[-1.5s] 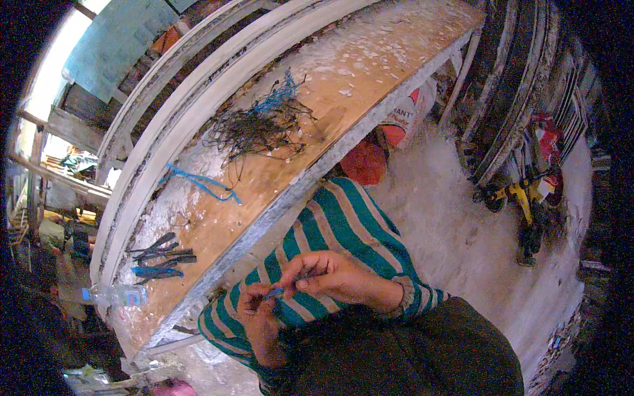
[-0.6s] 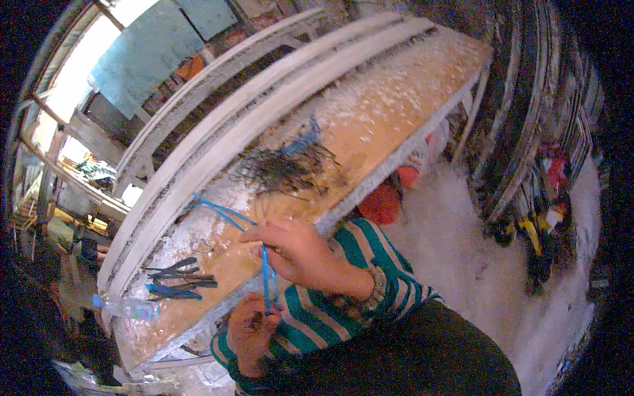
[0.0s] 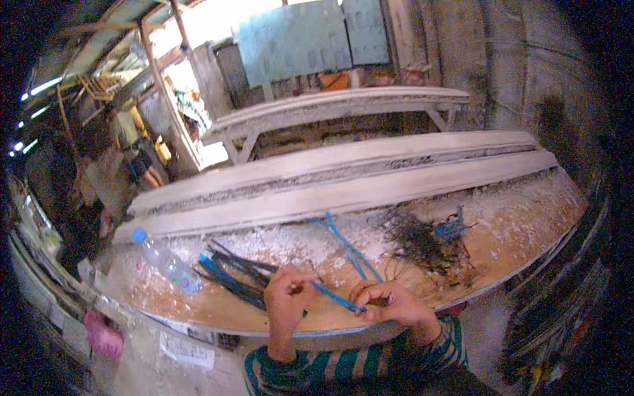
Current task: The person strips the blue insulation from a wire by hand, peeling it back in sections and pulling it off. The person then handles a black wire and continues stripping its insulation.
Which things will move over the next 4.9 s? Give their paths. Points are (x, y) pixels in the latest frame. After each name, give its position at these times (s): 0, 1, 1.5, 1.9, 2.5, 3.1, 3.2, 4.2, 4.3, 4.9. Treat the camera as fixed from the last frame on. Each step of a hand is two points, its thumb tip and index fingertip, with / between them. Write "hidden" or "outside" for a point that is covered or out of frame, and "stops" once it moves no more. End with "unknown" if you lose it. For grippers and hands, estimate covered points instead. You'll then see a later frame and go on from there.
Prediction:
thin blue insulation strand: (338, 298) (351, 286) (347, 286) (342, 288) (337, 294) (342, 292) (344, 291) (337, 286) (338, 286) (346, 281)
left hand: (310, 282)/(304, 281) (335, 283)/(329, 281) (329, 282)/(324, 280) (321, 280)/(317, 277) (317, 277)/(311, 277) (318, 282)/(312, 279) (320, 284)/(313, 280) (313, 281)/(306, 277) (314, 282)/(307, 277) (319, 282)/(314, 280)
right hand: (363, 319)/(356, 312) (366, 303)/(362, 291) (366, 296)/(354, 285) (380, 290)/(358, 277) (343, 327)/(355, 292) (350, 304)/(358, 282) (350, 303)/(356, 282) (362, 286)/(357, 287) (362, 285)/(357, 285) (380, 272)/(370, 271)

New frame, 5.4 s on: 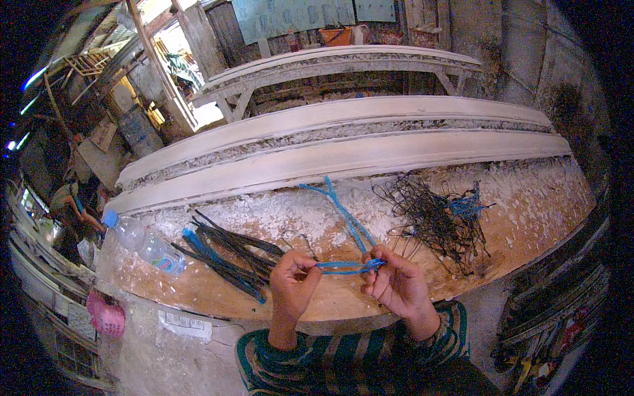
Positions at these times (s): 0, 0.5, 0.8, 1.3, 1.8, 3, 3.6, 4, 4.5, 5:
thin blue insulation strand: (348, 266) (342, 275) (345, 282) (385, 284) (358, 266) (387, 283) (337, 297) (342, 295) (392, 284) (371, 270)
left hand: (318, 265)/(312, 263) (315, 264)/(310, 262) (323, 264)/(319, 262) (380, 310)/(375, 305) (337, 274)/(328, 274) (386, 315)/(372, 313) (321, 262)/(316, 262) (335, 265)/(334, 262) (384, 324)/(378, 317) (344, 284)/(334, 281)
right hand: (393, 250)/(378, 253) (382, 261)/(358, 270) (371, 305)/(361, 293) (384, 257)/(391, 247) (379, 261)/(379, 256) (394, 253)/(392, 250) (367, 330)/(354, 317) (351, 324)/(352, 316) (393, 258)/(387, 248) (389, 270)/(393, 263)

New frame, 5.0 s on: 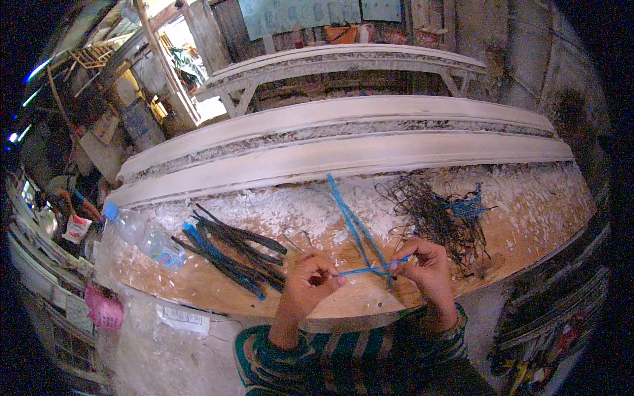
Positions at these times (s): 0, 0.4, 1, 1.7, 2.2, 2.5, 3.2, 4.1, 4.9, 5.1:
thin blue insulation strand: (372, 268) (359, 266) (384, 278) (327, 271) (329, 273) (439, 211) (437, 217) stops
blue insulated wire strip: (356, 237) (356, 237) (356, 237) (356, 237) (356, 237) (356, 237) (357, 238) (352, 278) (400, 248) (385, 214)
left hand: (344, 282)/(335, 279) (333, 264)/(332, 259) (361, 304)/(364, 314) (294, 253)/(291, 257) (296, 251)/(291, 248) (300, 250)/(293, 237) (309, 253)/(305, 241) (320, 286)/(320, 275) (320, 271)/(320, 263) (331, 265)/(331, 259)
right hand: (390, 269)/(394, 262) (391, 260)/(392, 259) (406, 242)/(407, 251) (359, 293)/(358, 288) (369, 292)/(367, 290) (438, 236)/(441, 234) (373, 278)/(380, 269) (396, 276)/(397, 271) (477, 232)/(467, 236) (458, 239)/(453, 234)

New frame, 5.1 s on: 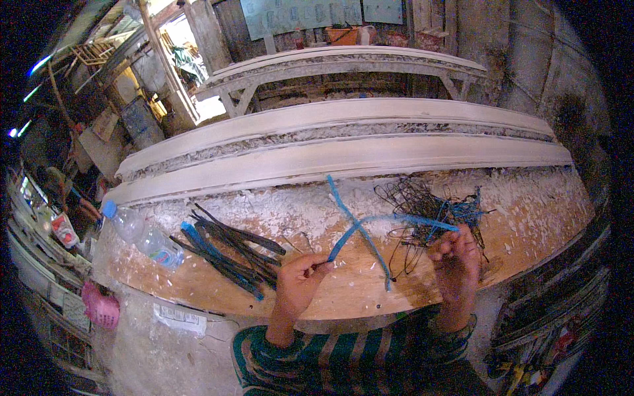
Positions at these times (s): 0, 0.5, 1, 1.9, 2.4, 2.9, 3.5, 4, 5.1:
blue insulated wire strip: (384, 217) (358, 219) (350, 223) (327, 227) (318, 232) (321, 238) (315, 247) (312, 249) (306, 259)
left hand: (329, 267)/(329, 260) (348, 268)/(351, 263) (348, 269)/(350, 262) (342, 266)/(340, 267) (338, 265)/(338, 264) (341, 268)/(343, 267) (344, 270)/(346, 263) (342, 269)/(340, 265) (338, 264)/(338, 258)
right hand: (457, 242)/(452, 236) (356, 275)/(358, 268) (361, 269)/(361, 262) (360, 276)/(355, 266) (356, 281)/(352, 274) (356, 277)/(358, 271) (358, 276)/(361, 270) (360, 275)/(359, 266) (354, 277)/(355, 270)

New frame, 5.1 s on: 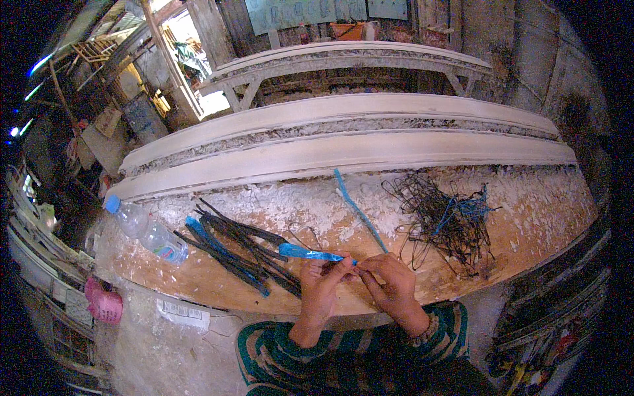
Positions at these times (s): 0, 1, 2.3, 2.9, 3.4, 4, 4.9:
blue insulated wire strip: (313, 254) (307, 287) (344, 237) (371, 233) (385, 242) (378, 250) (361, 272)
left hand: (346, 259)/(345, 253) (352, 283)/(348, 278) (357, 272)/(349, 269) (354, 266)/(349, 268) (353, 274)/(343, 265) (353, 273)/(349, 271) (357, 277)/(344, 277)
right hand: (361, 273)/(362, 266) (360, 277)/(356, 272) (363, 274)/(364, 274) (366, 283)/(360, 281) (368, 280)/(364, 275) (363, 276)/(365, 271) (366, 270)/(370, 271)

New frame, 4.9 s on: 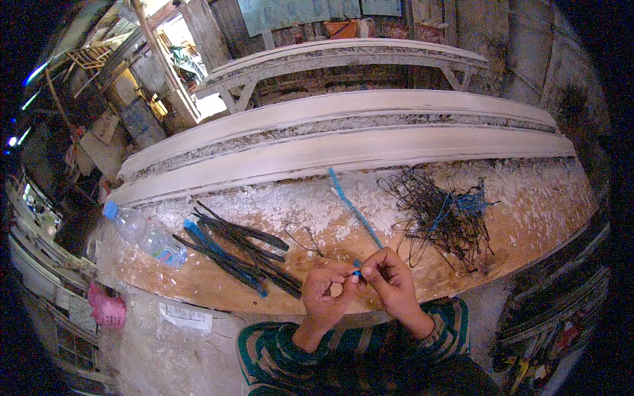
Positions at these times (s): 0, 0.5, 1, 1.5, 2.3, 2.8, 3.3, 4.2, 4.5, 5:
blue insulated wire strip: (358, 271) (357, 281) (354, 271) (366, 281) (356, 271) (357, 270) (359, 270) (366, 297) (366, 299) (369, 302)
left hand: (354, 276)/(340, 276) (358, 285)/(344, 284) (359, 284)/(342, 282) (361, 282)/(346, 278) (354, 276)/(337, 264) (351, 275)/(344, 268) (351, 273)/(349, 268) (349, 274)/(354, 267) (353, 277)/(358, 270) (355, 285)/(356, 277)
right hand: (362, 269)/(366, 269) (361, 273)/(363, 270) (362, 278)/(361, 275) (364, 270)/(365, 270) (361, 274)/(362, 267) (361, 273)/(362, 268) (359, 274)/(361, 270) (364, 277)/(360, 272) (362, 281)/(366, 275) (359, 288)/(361, 282)

